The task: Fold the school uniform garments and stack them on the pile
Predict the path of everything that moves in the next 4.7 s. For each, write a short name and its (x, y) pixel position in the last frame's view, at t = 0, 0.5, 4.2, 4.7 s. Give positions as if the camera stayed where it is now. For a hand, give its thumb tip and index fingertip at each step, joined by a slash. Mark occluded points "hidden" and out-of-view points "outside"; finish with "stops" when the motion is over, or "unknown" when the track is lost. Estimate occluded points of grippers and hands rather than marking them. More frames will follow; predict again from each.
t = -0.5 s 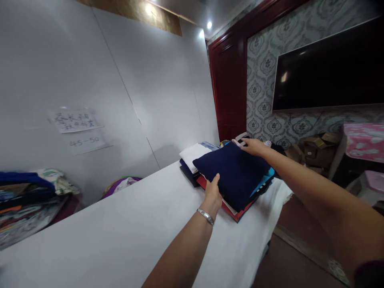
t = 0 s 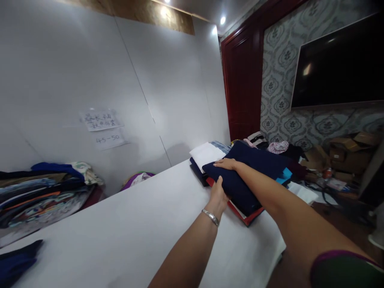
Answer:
folded navy garment with light blue trim: (251, 170) (249, 179) (189, 273) (189, 273)
left hand: (221, 175)/(223, 175) (226, 163)/(221, 158) unknown
right hand: (213, 165)/(214, 163) (218, 154)/(219, 150) unknown

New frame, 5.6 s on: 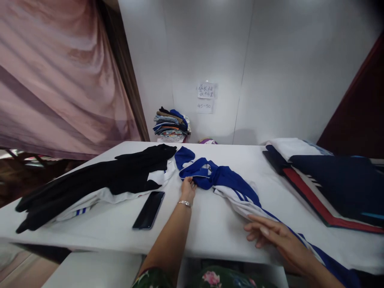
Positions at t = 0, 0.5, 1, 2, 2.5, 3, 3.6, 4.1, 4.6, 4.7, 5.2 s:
blue and white school jacket: (228, 182) (226, 182) (215, 192) (203, 185) (227, 166) (238, 163) (220, 199) (217, 197) (216, 205) (216, 206) (224, 201)
left hand: (190, 177)/(190, 178) (174, 159)/(175, 164) (170, 199)/(165, 202) unknown
right hand: (261, 228)/(248, 218) (265, 201)/(254, 192) (224, 175)/(219, 173) (215, 176)/(208, 170) (268, 151)/(268, 150) (279, 147)/(282, 145) (224, 180)/(221, 174) (248, 193)/(244, 183) (263, 194)/(262, 190) (258, 194)/(259, 186) (300, 188)/(303, 187)

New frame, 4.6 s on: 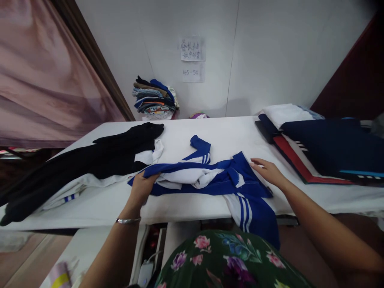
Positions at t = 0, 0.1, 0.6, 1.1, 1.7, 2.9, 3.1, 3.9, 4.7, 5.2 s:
blue and white school jacket: (205, 178) (205, 179) (212, 174) (210, 179) (204, 177) (247, 77) (250, 108) (219, 144) (219, 151) (218, 162)
left hand: (161, 171)/(160, 171) (162, 172)/(161, 171) (156, 177)/(154, 175) (160, 180)/(159, 178) (165, 185)/(163, 175) unknown
right hand: (251, 164)/(250, 160) (246, 164)/(247, 157) (286, 155)/(289, 154) (260, 157)/(257, 153) (234, 156)/(232, 157) unknown

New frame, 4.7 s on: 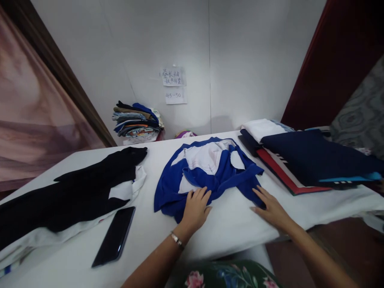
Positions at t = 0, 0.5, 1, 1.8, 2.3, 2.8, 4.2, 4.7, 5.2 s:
blue and white school jacket: (207, 172) (207, 186) (207, 189) (200, 189) (203, 186) (207, 184) (210, 184) (207, 188) (204, 188)
left hand: (208, 205)/(211, 192) (186, 221)/(193, 211) (200, 224)/(205, 215) (205, 217)/(208, 220) (202, 180)/(202, 180) (213, 152)/(212, 153) unknown
right hand: (254, 202)/(252, 188) (277, 228)/(261, 216) (263, 191)/(262, 190) (237, 171)/(233, 164) (224, 197)/(215, 191) (221, 206)/(215, 195) (211, 221)/(205, 219) (265, 209)/(265, 195) (286, 188)/(276, 175)

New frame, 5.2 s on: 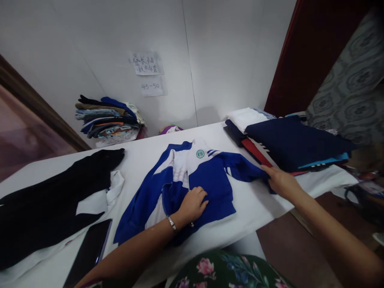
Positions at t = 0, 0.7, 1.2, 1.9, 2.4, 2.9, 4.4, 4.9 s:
blue and white school jacket: (189, 188) (188, 190) (189, 191) (189, 191) (188, 190) (187, 189) (177, 198) (181, 199)
left hand: (207, 201)/(207, 197) (210, 212)/(207, 214) (214, 215)/(206, 217) (215, 216)/(207, 216) (215, 215)/(206, 216) (214, 210)/(208, 212) (182, 175)/(202, 183) (186, 177)/(202, 184)
right hand: (269, 177)/(260, 166) (220, 145)/(219, 146) (205, 142)/(205, 144) (198, 140)/(201, 143) (198, 144)/(199, 140) (200, 166)/(197, 159) (207, 188)/(204, 184) (212, 167)/(215, 158)

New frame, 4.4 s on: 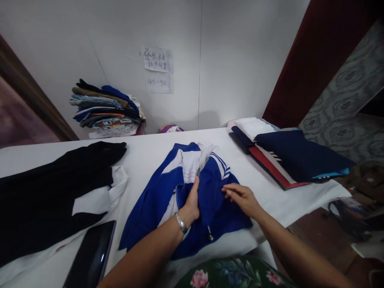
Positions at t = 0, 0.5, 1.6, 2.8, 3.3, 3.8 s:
blue and white school jacket: (193, 200) (194, 201) (194, 201) (203, 194) (207, 190) (204, 194)
left hand: (199, 176)/(217, 186) (202, 178)/(217, 187) (180, 170)/(178, 173) (212, 141)/(208, 138) (222, 136)/(219, 135) (222, 159)/(223, 153)
right hand: (227, 192)/(221, 187) (228, 170)/(228, 162) (241, 201)/(240, 184) (248, 208)/(247, 190) (250, 213)/(245, 193) (248, 212)/(242, 198)

